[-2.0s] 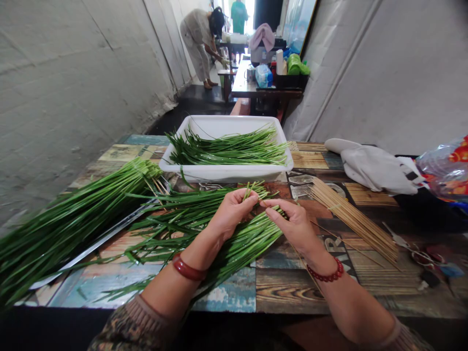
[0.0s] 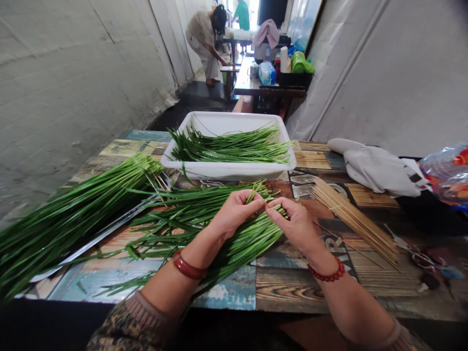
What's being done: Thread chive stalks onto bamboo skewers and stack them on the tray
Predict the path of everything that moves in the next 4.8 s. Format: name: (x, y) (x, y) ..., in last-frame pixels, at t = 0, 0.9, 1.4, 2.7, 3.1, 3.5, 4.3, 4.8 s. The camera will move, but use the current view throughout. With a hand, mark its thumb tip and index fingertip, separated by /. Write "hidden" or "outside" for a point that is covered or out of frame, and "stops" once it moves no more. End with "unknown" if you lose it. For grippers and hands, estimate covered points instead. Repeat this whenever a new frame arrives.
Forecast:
right hand: (268, 210)/(266, 211) (269, 209)/(265, 205) (270, 209)/(265, 204) (269, 212)/(265, 195) (269, 211)/(266, 198) (270, 210)/(267, 201) (270, 208)/(269, 201) (269, 208)/(270, 205)

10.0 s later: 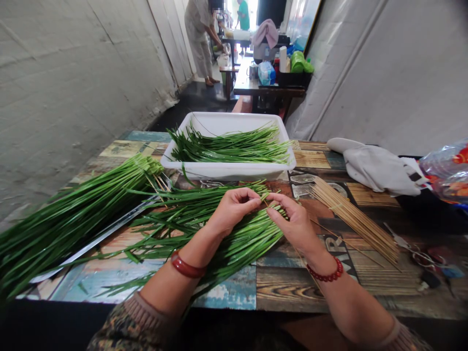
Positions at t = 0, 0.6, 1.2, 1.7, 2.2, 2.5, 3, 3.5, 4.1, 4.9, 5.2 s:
bamboo skewer threaded with chives: (249, 238) (249, 238) (248, 239) (246, 241) (240, 225) (227, 222) (206, 237) (150, 266) (125, 272) (119, 285) (125, 285)
left hand: (264, 202)/(260, 205) (265, 203)/(260, 208) (267, 204)/(265, 209) (269, 210)/(265, 211) (258, 197)/(253, 195) (248, 189)/(243, 184) (226, 192)/(231, 190) (129, 196)/(187, 185) (83, 214)/(161, 197) (77, 221)/(141, 206) (109, 234)/(153, 203)
right hand: (269, 211)/(265, 199) (269, 211)/(265, 200) (268, 209)/(265, 199) (268, 206)/(264, 200) (289, 187)/(271, 199) (269, 205)/(263, 207) (264, 202)/(256, 205) (207, 196)/(204, 202) (168, 202)/(176, 211) (178, 208)/(182, 219) (172, 212)/(177, 206)

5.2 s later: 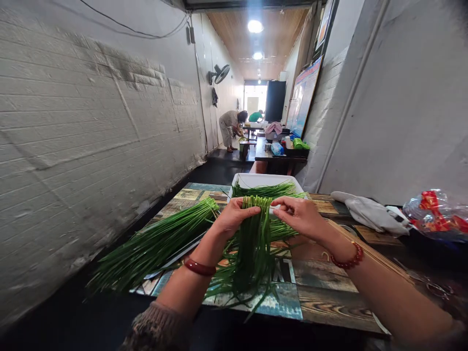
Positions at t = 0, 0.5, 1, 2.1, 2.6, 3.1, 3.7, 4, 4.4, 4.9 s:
bamboo skewer threaded with chives: (254, 241) (255, 242) (251, 242) (235, 214) (220, 187) (182, 219) (164, 216) (181, 216) (189, 215) (188, 217)
left hand: (262, 210)/(264, 206) (264, 213)/(265, 209) (259, 210)/(261, 210) (240, 219)/(241, 216) (197, 202)/(206, 187) (175, 222)/(205, 206) (151, 224)/(158, 216) (189, 222)/(181, 203) (199, 223)/(192, 202) (191, 222)/(188, 207)
right hand: (273, 209)/(271, 210) (266, 207)/(270, 213) (271, 207)/(271, 213) (285, 189)/(279, 190) (274, 163)/(267, 165) (231, 170)/(226, 173) (204, 204)/(203, 206) (211, 218)/(210, 214) (216, 218)/(214, 214) (219, 217)/(214, 217)

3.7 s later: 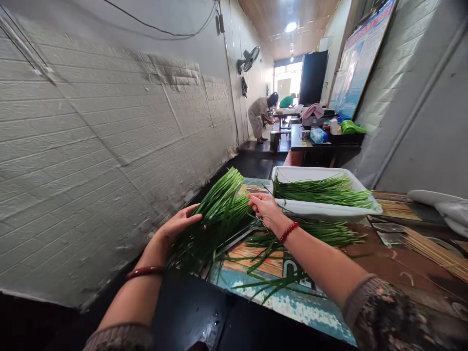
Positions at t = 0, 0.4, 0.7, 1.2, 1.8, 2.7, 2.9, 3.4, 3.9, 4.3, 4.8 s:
bamboo skewer threaded with chives: (214, 210) (226, 209) (233, 208) (231, 210) (232, 209) (228, 206) stops
small bunch of loose chives: (311, 235) (311, 235) (311, 235) (311, 235) (311, 235) (311, 235) (311, 235) (312, 236) (293, 234) (295, 236) (297, 229)
left hand: (203, 216)/(206, 206) (232, 213)/(223, 195) (240, 216)/(233, 194) (234, 214)/(230, 199) (239, 215)/(233, 196) (240, 211)/(230, 193) (240, 211)/(231, 194) (241, 211)/(231, 194) (272, 225)/(269, 208) (328, 257)/(334, 239) (311, 239)/(311, 220)
right hand: (248, 199)/(247, 200) (254, 212)/(252, 208) (258, 212)/(256, 208) (261, 212)/(255, 211) (261, 214)/(260, 217) (267, 213)/(264, 214) (268, 220)/(267, 216) (286, 251)/(282, 246) (303, 247)/(296, 234) (363, 236)/(353, 231) (366, 220)/(355, 216)

